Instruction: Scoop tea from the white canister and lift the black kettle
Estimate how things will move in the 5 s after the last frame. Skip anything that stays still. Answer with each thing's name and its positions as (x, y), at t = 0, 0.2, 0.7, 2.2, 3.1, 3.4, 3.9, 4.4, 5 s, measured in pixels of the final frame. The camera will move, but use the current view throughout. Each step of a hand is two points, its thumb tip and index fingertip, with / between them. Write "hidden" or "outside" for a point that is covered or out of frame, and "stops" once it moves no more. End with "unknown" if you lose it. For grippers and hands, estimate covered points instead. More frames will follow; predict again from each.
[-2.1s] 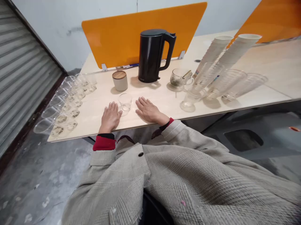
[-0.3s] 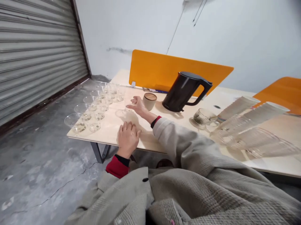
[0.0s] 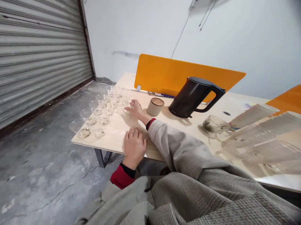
clear plastic cup: hidden hidden hidden (239, 149) (257, 140) (206, 127) (162, 123) (159, 123) (159, 121)
right hand: (124, 108)/(129, 101) (123, 108)/(128, 101) (122, 108)/(127, 103) (241, 148)/(235, 149) (269, 142)/(260, 140) (204, 133)/(197, 134) (163, 124)/(159, 127) (160, 126)/(156, 126) (163, 118)/(160, 111)

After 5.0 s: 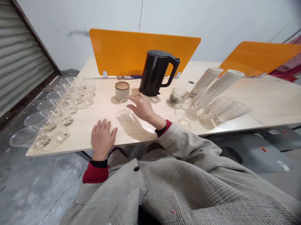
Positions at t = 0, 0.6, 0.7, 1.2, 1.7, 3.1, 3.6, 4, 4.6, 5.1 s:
white tea canister: (122, 92) (122, 92) (124, 90) (138, 109) (130, 127) (131, 124) stops
round wooden lid: (122, 86) (121, 85) (124, 83) (141, 98) (131, 120) (155, 114) stops
long golden spoon: hidden (181, 96) (181, 96) (181, 96) (181, 96) hidden (185, 95) (173, 101) (142, 117) (143, 114)
left hand: (115, 128)/(111, 122) (115, 128)/(111, 122) (115, 128)/(111, 122) (117, 127)/(112, 120) (135, 135)/(124, 116) (136, 131)/(123, 115) (136, 133)/(124, 114) (133, 136)/(122, 114) (119, 127)/(113, 117) (119, 127)/(114, 118)
right hand: (127, 104)/(124, 97) (118, 92)/(122, 79) (120, 89)/(125, 77) (134, 110)/(137, 88) (125, 130)/(129, 110) (169, 101)/(179, 90) (190, 95)/(189, 95) unknown

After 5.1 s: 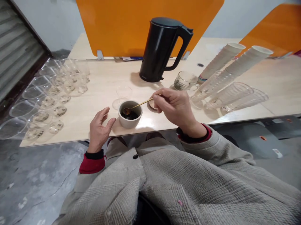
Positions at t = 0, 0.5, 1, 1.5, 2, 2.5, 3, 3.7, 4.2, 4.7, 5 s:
round wooden lid: (153, 104) (153, 104) (153, 104) (153, 104) (153, 104) (153, 104) (153, 104) (155, 106) (133, 113) (131, 114) (135, 116)
long golden spoon: (141, 104) (149, 81) (138, 84) (136, 88) (198, 60) (186, 80) stops
left hand: (116, 118)/(110, 108) (116, 118)/(110, 108) (116, 119)/(111, 109) (115, 118)/(110, 109) (116, 118)/(111, 109) (115, 118)/(111, 109) (117, 118)/(112, 108) (141, 126)/(125, 106) (143, 127)/(127, 109) stops
right hand: (154, 97)/(153, 105) (168, 68)/(165, 82) (148, 79)/(146, 87) (146, 83)/(144, 90) (217, 57)/(203, 65) (188, 75)/(186, 77) (181, 82)/(184, 77) (152, 106)/(154, 96) (133, 121)/(130, 100) (128, 124)/(122, 110) (128, 128)/(126, 102)

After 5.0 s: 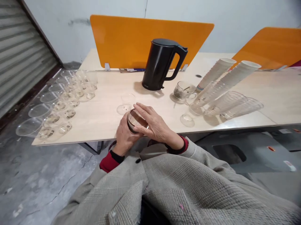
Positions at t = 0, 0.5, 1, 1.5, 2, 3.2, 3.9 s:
white tea canister: (136, 122) (148, 103) (128, 84) (123, 88) stops
round wooden lid: (138, 117) (150, 96) (127, 76) (122, 80) (124, 80) stops
left hand: (145, 130)/(130, 111) (126, 122)/(120, 111) (125, 123)/(121, 116) (125, 124)/(122, 116) (125, 124)/(122, 116) (132, 111)/(123, 95) (131, 115)/(119, 99)
right hand: (131, 130)/(130, 106) (144, 105)/(145, 83) (124, 84)/(123, 72) (121, 89)/(118, 79) (121, 88)/(121, 77) (137, 89)/(132, 90) (167, 62)/(166, 58)

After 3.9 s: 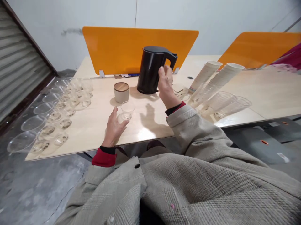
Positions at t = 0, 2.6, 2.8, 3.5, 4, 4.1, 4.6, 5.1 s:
black electric kettle: (151, 70) (161, 92) (169, 105) (166, 113) (162, 115) stops
left hand: (128, 120)/(116, 106) (122, 115)/(107, 103) (116, 115)/(107, 106) (158, 130)/(154, 118) (156, 130)/(157, 122) (156, 129)/(157, 122) (154, 127)/(156, 124) (152, 126)/(156, 123)
right hand: (159, 68)/(158, 64) (190, 77)/(188, 90) (203, 86)/(207, 102) (200, 77)/(208, 96) (184, 61)/(183, 83) (181, 62)/(181, 83) (170, 64)/(175, 83) (164, 65)/(168, 83)

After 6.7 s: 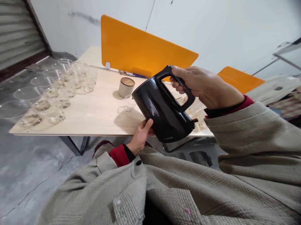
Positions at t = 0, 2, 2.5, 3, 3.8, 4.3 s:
black electric kettle: (162, 109) (162, 82) (160, 82) (166, 78) stops
left hand: (154, 118)/(156, 119) (127, 108)/(128, 111) (122, 106)/(122, 108) (120, 90)/(116, 82) (125, 91)/(126, 82) (123, 92)/(121, 82)
right hand: (170, 66)/(173, 83) (196, 66)/(187, 78) (196, 75)/(182, 78) (188, 82)/(180, 74) (141, 82)/(131, 84) (149, 76)/(141, 77)

